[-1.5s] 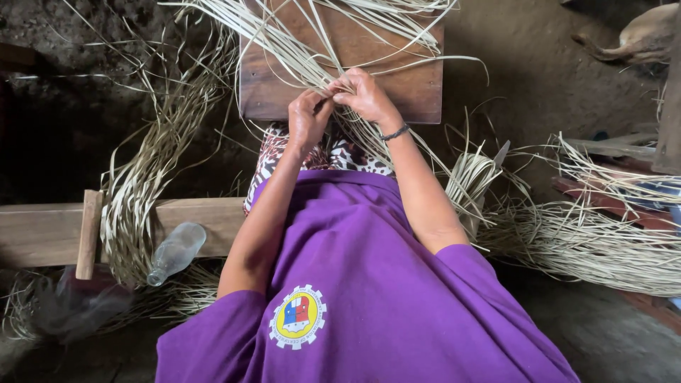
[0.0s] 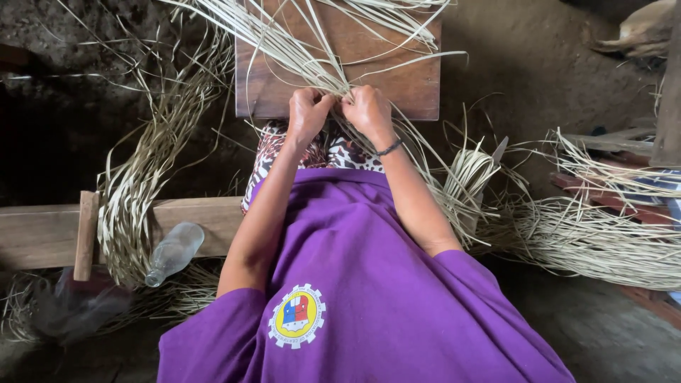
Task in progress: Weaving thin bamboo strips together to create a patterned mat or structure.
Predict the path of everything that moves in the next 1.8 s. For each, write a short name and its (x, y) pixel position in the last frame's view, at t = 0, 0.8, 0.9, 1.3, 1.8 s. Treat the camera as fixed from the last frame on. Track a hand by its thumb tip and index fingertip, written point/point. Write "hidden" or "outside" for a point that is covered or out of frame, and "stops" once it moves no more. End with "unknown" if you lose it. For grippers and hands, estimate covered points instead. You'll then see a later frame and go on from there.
right hand: (346, 100)/(349, 107) (341, 89)/(337, 74) (343, 90)/(338, 75) (335, 97)/(334, 82) (344, 107)/(345, 106)

